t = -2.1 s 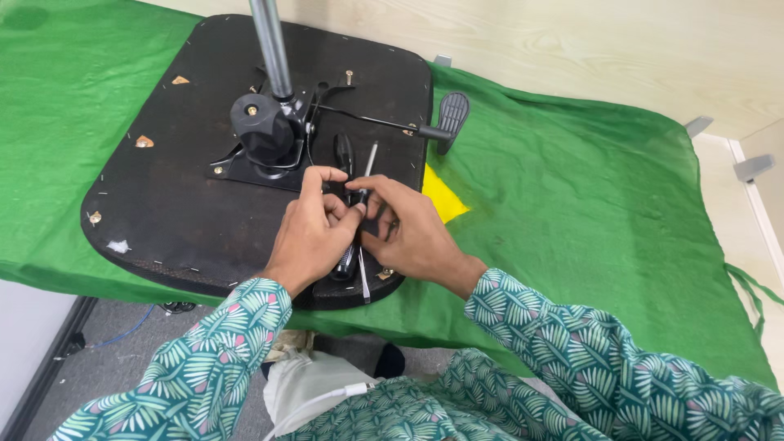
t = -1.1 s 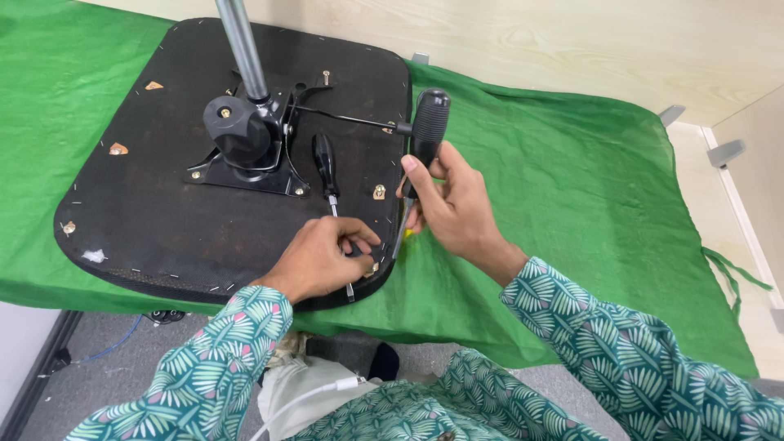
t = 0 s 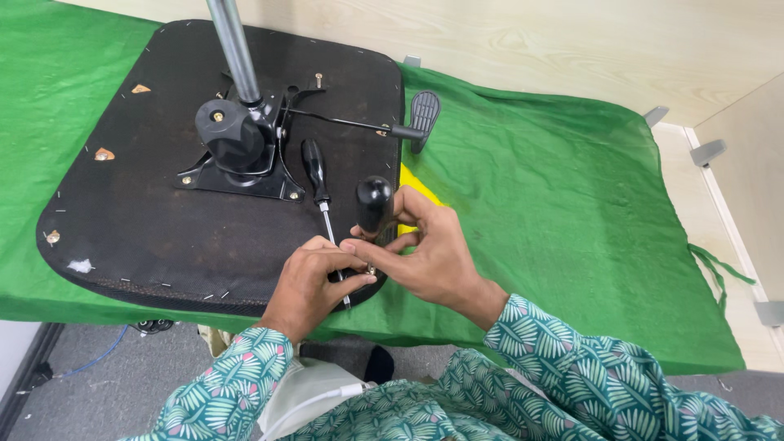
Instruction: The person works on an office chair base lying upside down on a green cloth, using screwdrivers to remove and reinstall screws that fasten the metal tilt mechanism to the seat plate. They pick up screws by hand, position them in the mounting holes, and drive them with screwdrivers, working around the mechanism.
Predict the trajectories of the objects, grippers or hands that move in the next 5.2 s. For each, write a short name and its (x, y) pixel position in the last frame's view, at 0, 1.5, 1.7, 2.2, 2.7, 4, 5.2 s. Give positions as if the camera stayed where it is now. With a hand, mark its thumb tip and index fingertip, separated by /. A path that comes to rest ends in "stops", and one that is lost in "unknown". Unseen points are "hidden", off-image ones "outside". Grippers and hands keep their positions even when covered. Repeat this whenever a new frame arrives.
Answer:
black-handled screwdriver: (374, 214) (399, 224) (388, 244) (383, 243) (380, 242) (392, 219) (403, 230)
right hand: (355, 243)/(371, 219) (388, 252)/(394, 247) (385, 272)/(389, 263) (382, 271)/(386, 265) (375, 268)/(385, 266) (375, 245)/(370, 227) (359, 248)/(387, 240)

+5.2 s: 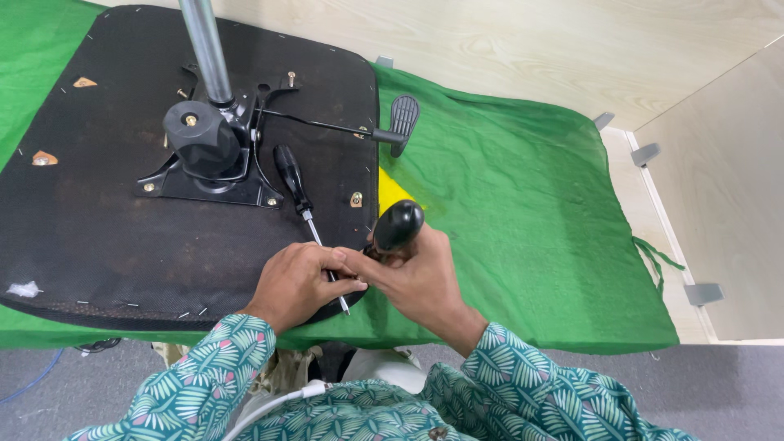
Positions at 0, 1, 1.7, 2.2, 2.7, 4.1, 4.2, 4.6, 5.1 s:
black-handled screwdriver: (388, 236) (375, 228) (361, 242) (387, 196) (378, 215) (429, 198) (424, 193) (375, 247) (380, 225)
right hand: (344, 256)/(372, 247) (358, 254)/(371, 250) (355, 262)/(358, 265) (364, 216)/(369, 204) (359, 246)/(360, 223) (393, 201)/(393, 205) (398, 197)/(397, 206) (359, 275)/(372, 273) (372, 240)/(367, 244)

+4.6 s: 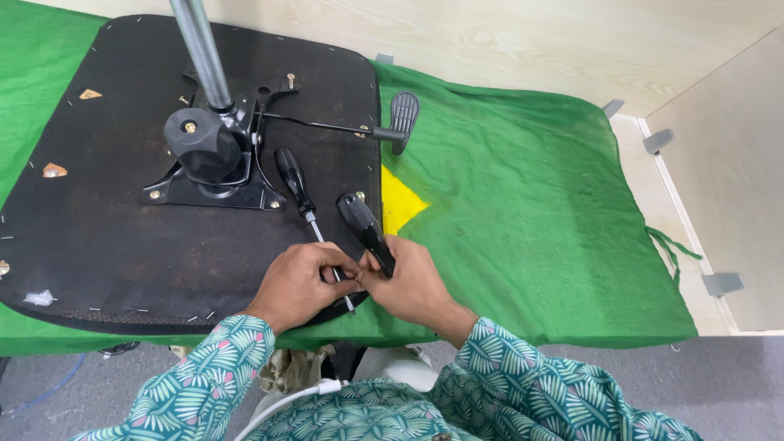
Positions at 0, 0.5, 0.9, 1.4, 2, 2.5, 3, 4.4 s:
black-handled screwdriver: (377, 245) (382, 223) (396, 204) (394, 219) (371, 237) (386, 228) (376, 237) (371, 227)
right hand: (362, 274)/(375, 271) (374, 239)/(369, 243) (374, 216)/(375, 210) (379, 241)/(371, 223) (342, 258)/(361, 237) (351, 248)/(368, 225) (360, 258)/(379, 260) (365, 242)/(363, 242)

